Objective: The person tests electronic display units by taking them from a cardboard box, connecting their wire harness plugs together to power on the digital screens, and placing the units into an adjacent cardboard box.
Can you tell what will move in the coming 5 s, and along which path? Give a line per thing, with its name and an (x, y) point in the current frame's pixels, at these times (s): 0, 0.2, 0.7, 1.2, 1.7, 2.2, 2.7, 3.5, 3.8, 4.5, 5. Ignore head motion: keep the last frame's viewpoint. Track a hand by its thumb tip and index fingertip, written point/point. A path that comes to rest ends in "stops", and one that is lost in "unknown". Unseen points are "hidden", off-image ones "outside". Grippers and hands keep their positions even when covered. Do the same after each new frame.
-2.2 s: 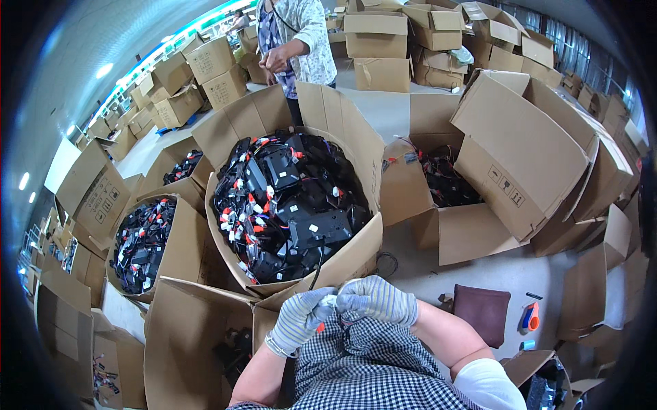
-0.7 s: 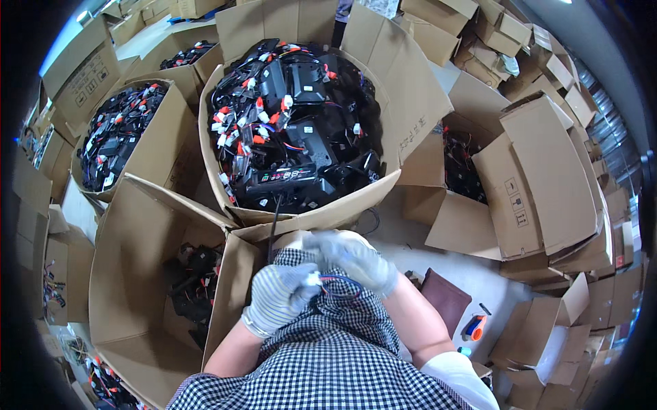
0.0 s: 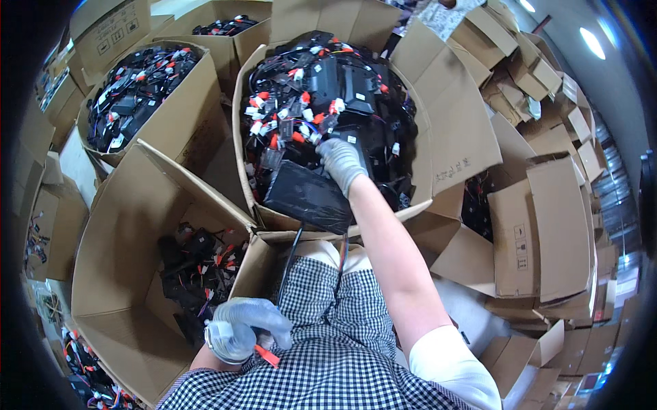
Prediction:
black display unit with wire harness: (308, 197) (284, 194) (288, 199) (299, 220) (292, 208) (308, 216) (313, 213) (225, 286) (195, 289) hidden hidden
black display unit with wire harness: hidden hidden (314, 175) (336, 218) (348, 218) (294, 197) (311, 193) (179, 253) (183, 274) hidden hidden
test power cable with white plug: (338, 243) (336, 226) (332, 185) (303, 263) (328, 238) (341, 302) (345, 304) (331, 287) (329, 290) (335, 284) (322, 270)
left hand: (243, 332)/(284, 326) (229, 315)/(276, 313) (256, 251)/(275, 231) (252, 213)/(235, 180) (307, 252)/(304, 229) (332, 311)/(340, 294) (339, 318)/(348, 297) unknown
right hand: (319, 147)/(318, 148) (296, 158)/(294, 161) (339, 198)/(335, 191) (325, 270)/(312, 265) (345, 239)/(332, 261) (349, 302)/(343, 310) (357, 301)/(348, 311) (332, 294)/(333, 293) (330, 296)/(329, 294) (337, 293)/(338, 291) (323, 278)/(325, 280)

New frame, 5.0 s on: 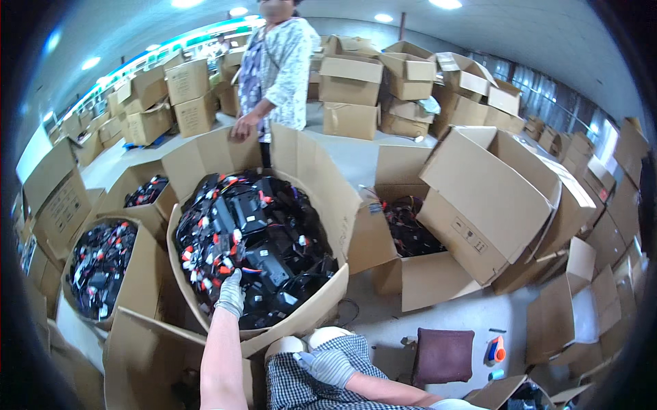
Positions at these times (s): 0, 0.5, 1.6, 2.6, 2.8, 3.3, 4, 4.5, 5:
black display unit with wire harness: (255, 294) (266, 294) (284, 293) (249, 306) (251, 302) (260, 299) (245, 307) (245, 311) (257, 301)
test power cable with white plug: (299, 356) (300, 354) (315, 353) (315, 369) (338, 381) (343, 384) (314, 359) (314, 369) (329, 385)
left hand: (240, 270)/(241, 271) (257, 263)/(262, 267) (259, 277)/(278, 283) (306, 381)/(302, 373) (326, 396)/(324, 383) (333, 400)/(329, 389) (309, 362)/(304, 355) (310, 382)/(298, 377) (323, 400)/(315, 394)
right hand: (300, 361)/(307, 362) (298, 360)/(303, 357) (317, 351)/(313, 355) (324, 368)/(322, 367) (345, 379)/(339, 377) (349, 381)/(346, 385) (321, 355)/(319, 360) (325, 365)/(328, 361) (335, 385)/(339, 382)

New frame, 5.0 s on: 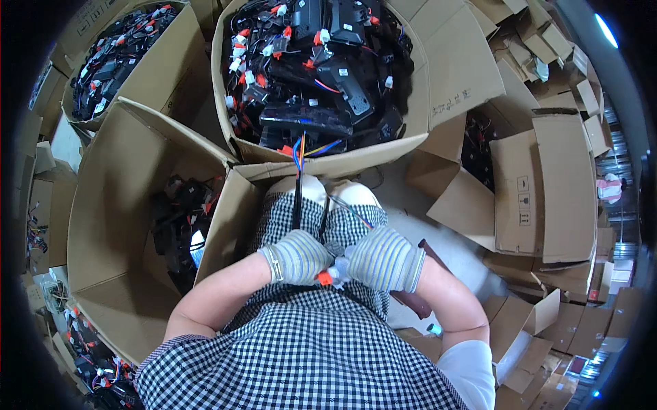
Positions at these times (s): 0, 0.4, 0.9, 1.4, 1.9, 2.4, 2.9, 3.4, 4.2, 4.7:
black display unit with wire harness: (305, 121) (305, 125) (311, 118) (270, 132) (257, 130) (266, 150) (269, 139) (266, 135) (266, 125) (257, 132)
black display unit with wire harness: hidden hidden (340, 144) (322, 123) (327, 130) (340, 141) (350, 148) (348, 145) (348, 138) (353, 138)
test power cable with white plug: (341, 266) (335, 262) (343, 220) (354, 154) (368, 66) (304, 191) (343, 165) (325, 231) (318, 216) (306, 205)
left hand: (319, 277)/(313, 265) (314, 274)/(306, 264) (305, 246)/(311, 239) (207, 156)/(232, 127) (237, 162)/(256, 144) (229, 133)/(255, 119) (288, 168)/(292, 148) (295, 226)/(301, 223) (303, 233)/(316, 202) (293, 234)/(305, 227)
right hand: (349, 270)/(353, 266) (347, 264)/(349, 263) (361, 140)/(360, 139) (343, 118)/(343, 117) (369, 79)/(364, 88) (303, 197)/(307, 194) (351, 179)/(337, 184) (325, 235)/(314, 229) (336, 209)/(336, 218) (280, 89)/(291, 91)

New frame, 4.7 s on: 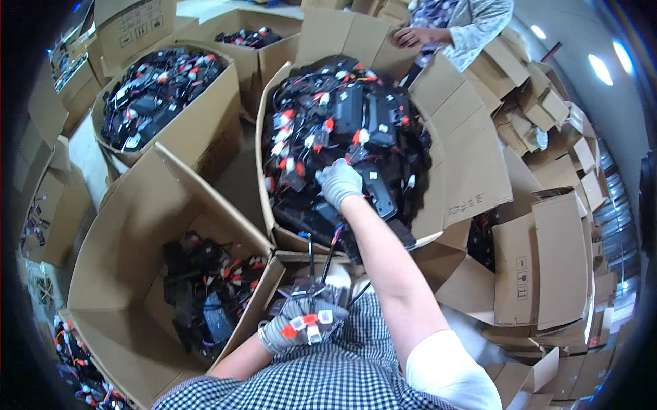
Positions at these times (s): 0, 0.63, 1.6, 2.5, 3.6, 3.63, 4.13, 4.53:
black display unit with wire harness: (303, 220) (294, 243) (311, 221) (307, 216) (132, 269) (131, 281) (201, 304) hidden
black display unit with wire harness: (388, 238) (390, 253) (346, 224) (348, 230) (174, 290) (164, 309) hidden hidden
black display unit with wire harness: (375, 190) (344, 225) (370, 213) (363, 173) (190, 321) (187, 337) hidden hidden
test power cable with white plug: (345, 293) (331, 280) hidden (356, 301) (382, 307) (377, 307) (375, 288) (365, 271)
left hand: (329, 314)/(339, 309) (264, 225)/(272, 211) (336, 284)/(348, 279) (342, 306)/(355, 292) (48, 237)/(62, 226) (70, 252)/(80, 241) (186, 280)/(180, 270) (322, 168)/(324, 154)
right hand: (318, 175)/(326, 177) (341, 280)/(339, 276) (371, 257)/(368, 258) (376, 196)/(372, 183) (391, 313)/(384, 320) (389, 312)/(382, 319) (382, 295)/(380, 287) (369, 279)/(372, 271)

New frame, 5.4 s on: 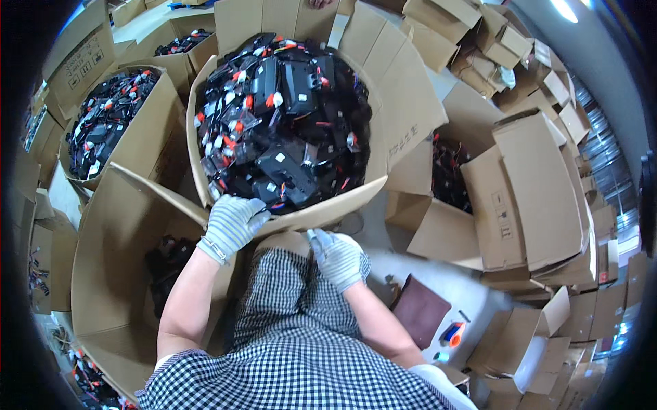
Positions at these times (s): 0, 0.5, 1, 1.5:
black display unit with wire harness: (287, 174) (286, 126) (287, 167) (297, 192)
test power cable with white plug: (311, 235) (295, 245) (316, 251) (345, 272)
left hand: (266, 213)/(260, 208) (215, 101)/(230, 105) (282, 247)/(287, 226) (296, 270)/(287, 247)
right hand: (316, 241)/(319, 234) (298, 251)/(302, 248) (321, 255)/(315, 252) (359, 276)/(343, 269)

